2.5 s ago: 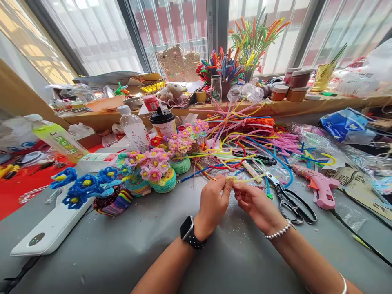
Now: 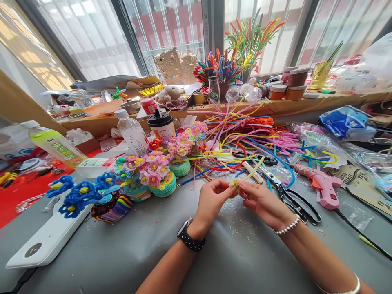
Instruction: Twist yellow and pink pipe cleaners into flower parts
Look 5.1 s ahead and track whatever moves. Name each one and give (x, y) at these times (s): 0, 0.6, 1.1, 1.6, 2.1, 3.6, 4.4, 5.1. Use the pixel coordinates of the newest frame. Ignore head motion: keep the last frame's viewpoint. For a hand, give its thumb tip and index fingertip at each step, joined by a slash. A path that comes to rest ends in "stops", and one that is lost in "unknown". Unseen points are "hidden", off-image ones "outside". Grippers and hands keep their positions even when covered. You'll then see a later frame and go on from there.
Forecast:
left hand: (239, 187)/(235, 189) (235, 182)/(232, 176) (235, 182)/(235, 188) (236, 183)/(233, 186) (234, 182)/(234, 187) (231, 181)/(235, 187) (233, 182)/(234, 182) (235, 183)/(236, 186)

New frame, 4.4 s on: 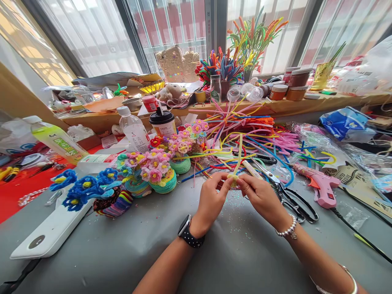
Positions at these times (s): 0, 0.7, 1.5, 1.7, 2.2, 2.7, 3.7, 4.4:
left hand: (233, 180)/(234, 180) (234, 181)/(236, 184) (235, 181)/(237, 189) stops

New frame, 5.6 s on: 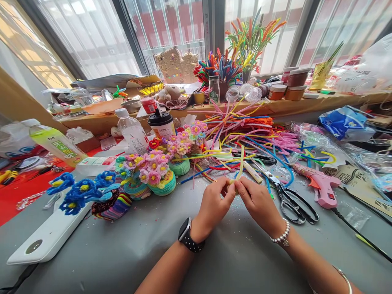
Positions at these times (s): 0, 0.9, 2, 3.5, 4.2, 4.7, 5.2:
yellow pipe cleaner flower: (236, 182) (225, 175) (224, 176) (221, 173) (222, 173) stops
small silver scissors: hidden (244, 189) (244, 189) (244, 189) (244, 187) (251, 177) (238, 185)
left hand: (236, 185)/(236, 193) (229, 177)/(228, 178) (229, 178)/(227, 180) (227, 176)/(223, 175) stops
right hand: (236, 184)/(239, 196) (281, 193)/(289, 195) (274, 191)/(285, 194) (268, 182)/(270, 184) (254, 193)/(255, 193) (249, 181)/(256, 186) (235, 197)/(245, 193)

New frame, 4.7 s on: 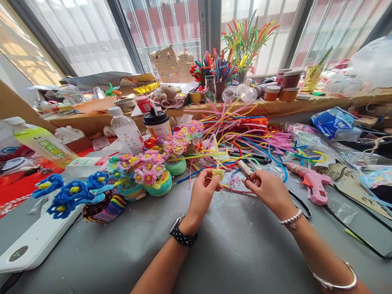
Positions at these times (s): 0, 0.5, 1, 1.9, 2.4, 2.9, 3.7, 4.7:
small silver scissors: (247, 176) (234, 184) (233, 184) (234, 179) (234, 184) (231, 181) (233, 184) (233, 184)
right hand: (245, 180)/(251, 185) (231, 196)/(241, 192) (231, 197)/(241, 193) (234, 191)/(243, 195) (232, 198)/(242, 196) (231, 193)/(243, 198) (232, 196)/(243, 196) (232, 198)/(244, 197)

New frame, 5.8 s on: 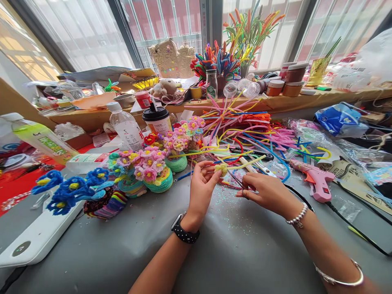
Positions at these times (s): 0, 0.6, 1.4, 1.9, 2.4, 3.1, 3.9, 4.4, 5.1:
yellow pipe cleaner flower: (221, 168) (221, 168) (223, 170) (210, 166) (216, 170) (216, 170) (215, 169) (215, 169) (222, 171)
small silver scissors: (236, 180) (237, 176) (237, 175) (255, 164) (228, 185) (227, 184) (228, 183) (227, 181) (231, 182)
left hand: (221, 171)/(212, 164) (220, 170)/(211, 164) (222, 172)/(212, 164) (210, 168)/(199, 162) (215, 169)/(201, 164) (216, 170)/(203, 164) (214, 168)/(201, 164) (215, 169)/(202, 164) (220, 171)/(207, 165)
right hand: (236, 193)/(247, 193) (238, 187)/(249, 191) (238, 186)/(250, 191) (248, 176)/(252, 186) (226, 196)/(228, 206) (224, 197)/(231, 206) (224, 196)/(237, 205) (224, 194)/(240, 202) (227, 196)/(246, 201)

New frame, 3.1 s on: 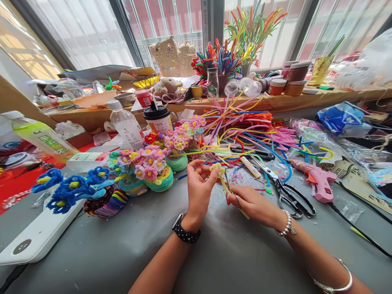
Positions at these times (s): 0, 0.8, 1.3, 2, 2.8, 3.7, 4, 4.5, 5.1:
yellow pipe cleaner flower: (217, 170) (216, 169) (216, 169) (223, 171) (225, 175) (230, 182) (228, 182) (227, 177) (223, 175)
small silver scissors: (228, 184) (229, 183) (228, 181) (233, 182) (241, 172) (243, 176) (240, 174) (245, 170) (236, 190)
left hand: (217, 169)/(204, 163) (215, 168)/(202, 163) (216, 169)/(202, 163) (221, 171)/(207, 164) (226, 173)/(212, 165) (235, 179)/(223, 173) (231, 177)/(219, 173) (228, 175)/(214, 169) (225, 172)/(212, 168)
right hand: (225, 196)/(232, 206) (225, 196)/(238, 205) (225, 193)/(241, 202) (228, 196)/(247, 200) (234, 178)/(242, 192) (235, 179)/(239, 190) (233, 180)/(234, 187) (237, 177)/(243, 192) (232, 200)/(237, 206)

